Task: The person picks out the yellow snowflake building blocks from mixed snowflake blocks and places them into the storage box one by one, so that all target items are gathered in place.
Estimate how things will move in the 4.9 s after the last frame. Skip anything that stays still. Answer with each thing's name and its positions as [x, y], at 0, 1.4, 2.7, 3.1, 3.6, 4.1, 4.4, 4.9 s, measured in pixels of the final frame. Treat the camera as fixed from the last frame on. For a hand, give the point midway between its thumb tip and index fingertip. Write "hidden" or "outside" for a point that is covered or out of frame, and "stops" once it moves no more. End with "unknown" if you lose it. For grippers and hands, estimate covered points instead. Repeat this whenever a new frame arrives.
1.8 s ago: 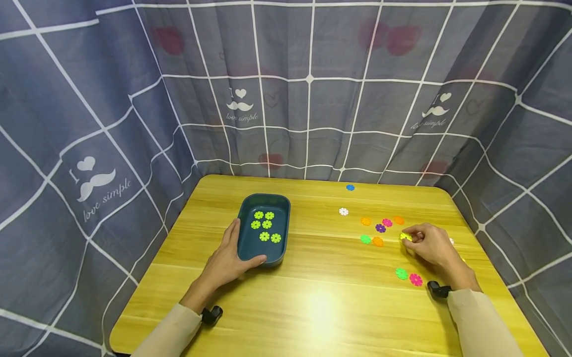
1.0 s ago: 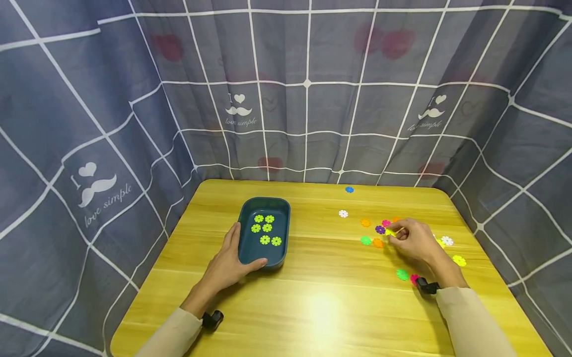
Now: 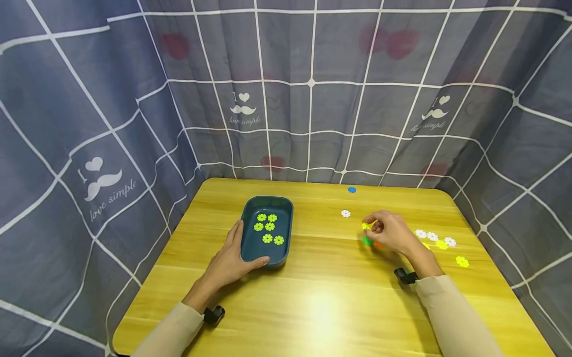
yellow snowflake block: [366, 226] [335, 223] [296, 224] [287, 225] [278, 229] [271, 234] [268, 236] [264, 240]
right hand: [365, 229] [331, 227] [291, 228] [283, 229] [274, 233] [266, 239] [262, 242] [259, 245]

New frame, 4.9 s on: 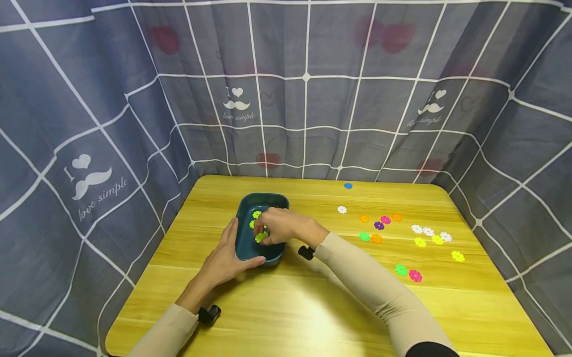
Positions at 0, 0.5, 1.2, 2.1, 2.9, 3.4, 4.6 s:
right hand: [255, 243] [254, 242] [262, 236] [292, 228] [327, 230] [353, 232] [400, 236]

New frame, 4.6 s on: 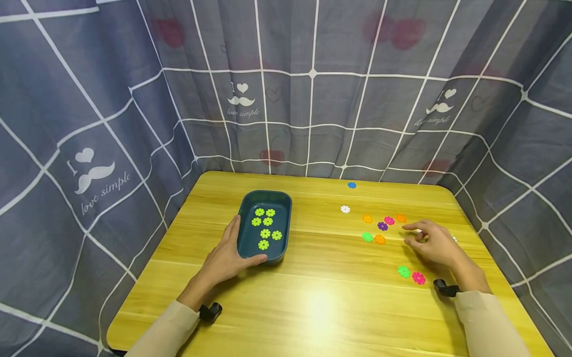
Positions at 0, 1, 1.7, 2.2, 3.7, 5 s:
yellow snowflake block: [425, 244] [425, 244] [423, 243] [423, 244] [397, 233] [358, 230]
right hand: [404, 237] [426, 245] [424, 246] [425, 248] [394, 238] [356, 235]

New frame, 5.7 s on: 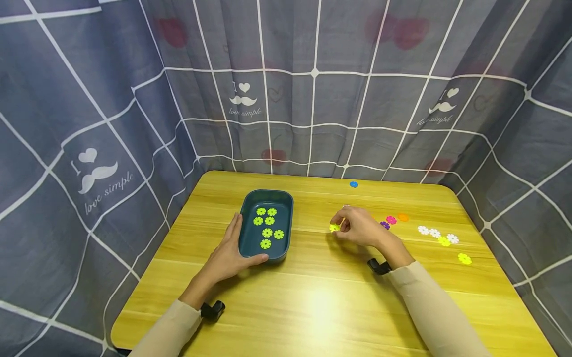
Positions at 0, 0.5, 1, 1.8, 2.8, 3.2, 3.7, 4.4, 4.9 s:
yellow snowflake block: [334, 227] [313, 223] [296, 216] [282, 204] [282, 214] stops
right hand: [332, 231] [311, 226] [294, 220] [278, 207] [277, 206] [280, 205] [288, 205] [306, 209] [321, 213]

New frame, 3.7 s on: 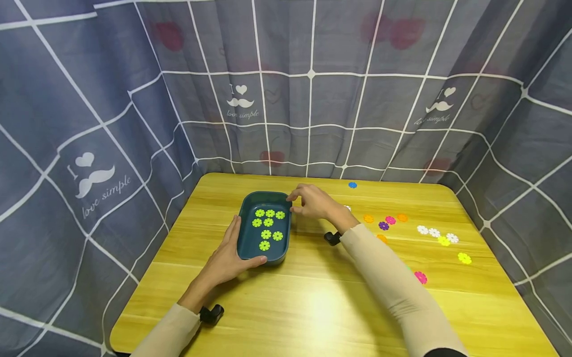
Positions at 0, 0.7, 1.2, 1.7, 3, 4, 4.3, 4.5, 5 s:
right hand: [287, 206] [304, 210] [320, 214] [337, 219] [394, 235] [441, 245] [442, 247] [440, 248] [436, 247]

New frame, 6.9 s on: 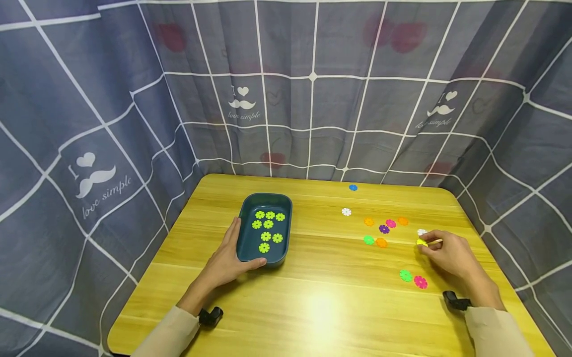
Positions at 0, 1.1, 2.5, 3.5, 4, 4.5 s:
yellow snowflake block: [422, 242] [397, 234] [352, 227] [326, 223] [315, 222] [303, 219]
right hand: [420, 246] [393, 239] [351, 230] [323, 227] [311, 224] [299, 222]

